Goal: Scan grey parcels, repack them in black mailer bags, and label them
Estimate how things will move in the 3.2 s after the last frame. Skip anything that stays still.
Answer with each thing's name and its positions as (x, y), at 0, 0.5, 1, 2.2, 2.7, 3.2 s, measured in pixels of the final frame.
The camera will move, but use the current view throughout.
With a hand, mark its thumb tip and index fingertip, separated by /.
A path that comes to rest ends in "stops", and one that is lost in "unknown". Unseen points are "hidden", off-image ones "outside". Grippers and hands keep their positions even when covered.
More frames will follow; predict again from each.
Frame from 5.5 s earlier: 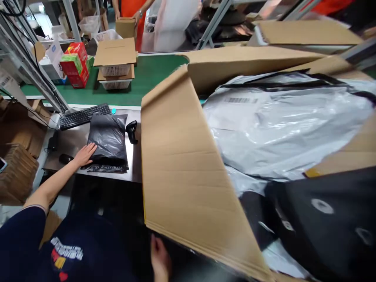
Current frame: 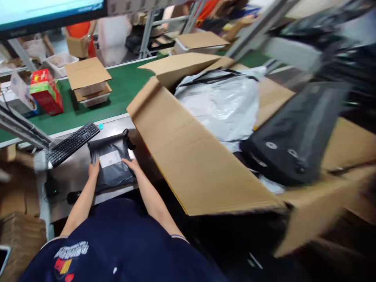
black mailer bag: (111, 162) outside hidden hidden hidden hidden
large grey parcel with torn flap: (220, 103) (220, 103) (220, 103) (244, 99) (224, 94) (115, 168)

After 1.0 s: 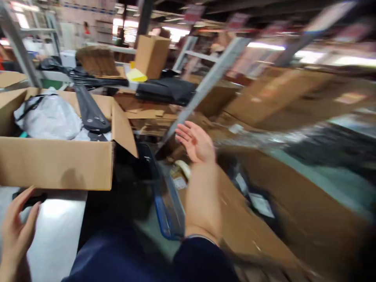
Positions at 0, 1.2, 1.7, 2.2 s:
large grey parcel with torn flap: (50, 118) (57, 116) (29, 127) (41, 255)
left hand: (42, 206)/(35, 191) (50, 143)/(37, 136) outside outside
right hand: (188, 128)/(186, 123) (53, 105)/(52, 101) unknown

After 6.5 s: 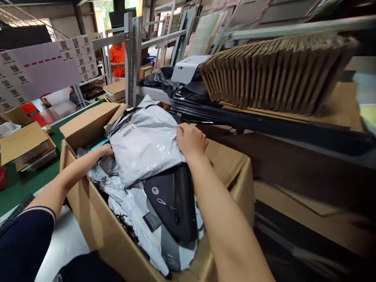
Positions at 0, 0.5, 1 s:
large grey parcel with torn flap: (146, 141) (130, 152) (130, 152)
small grey parcel: hidden (10, 156) outside
right hand: (178, 129)/(175, 129) (105, 134)/(113, 122) (9, 229)/(19, 218)

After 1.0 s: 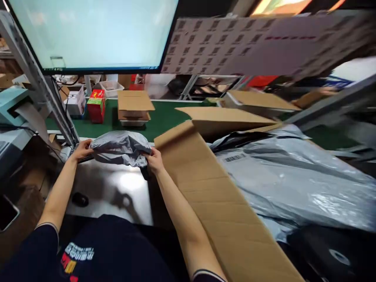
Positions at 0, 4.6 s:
small grey parcel: (119, 149) (114, 187)
left hand: (97, 150)/(94, 147) (113, 206)/(119, 195)
right hand: (139, 153)/(140, 151) (140, 177)/(149, 170)

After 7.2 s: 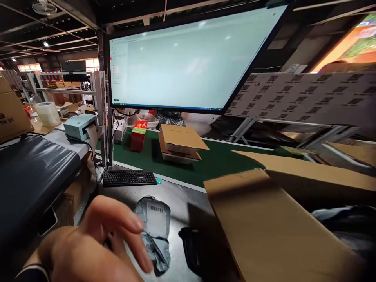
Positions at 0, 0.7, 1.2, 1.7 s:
left hand: (99, 260)/(100, 224) (126, 233)/(138, 225) (89, 266)/(90, 242) (91, 268)/(91, 241)

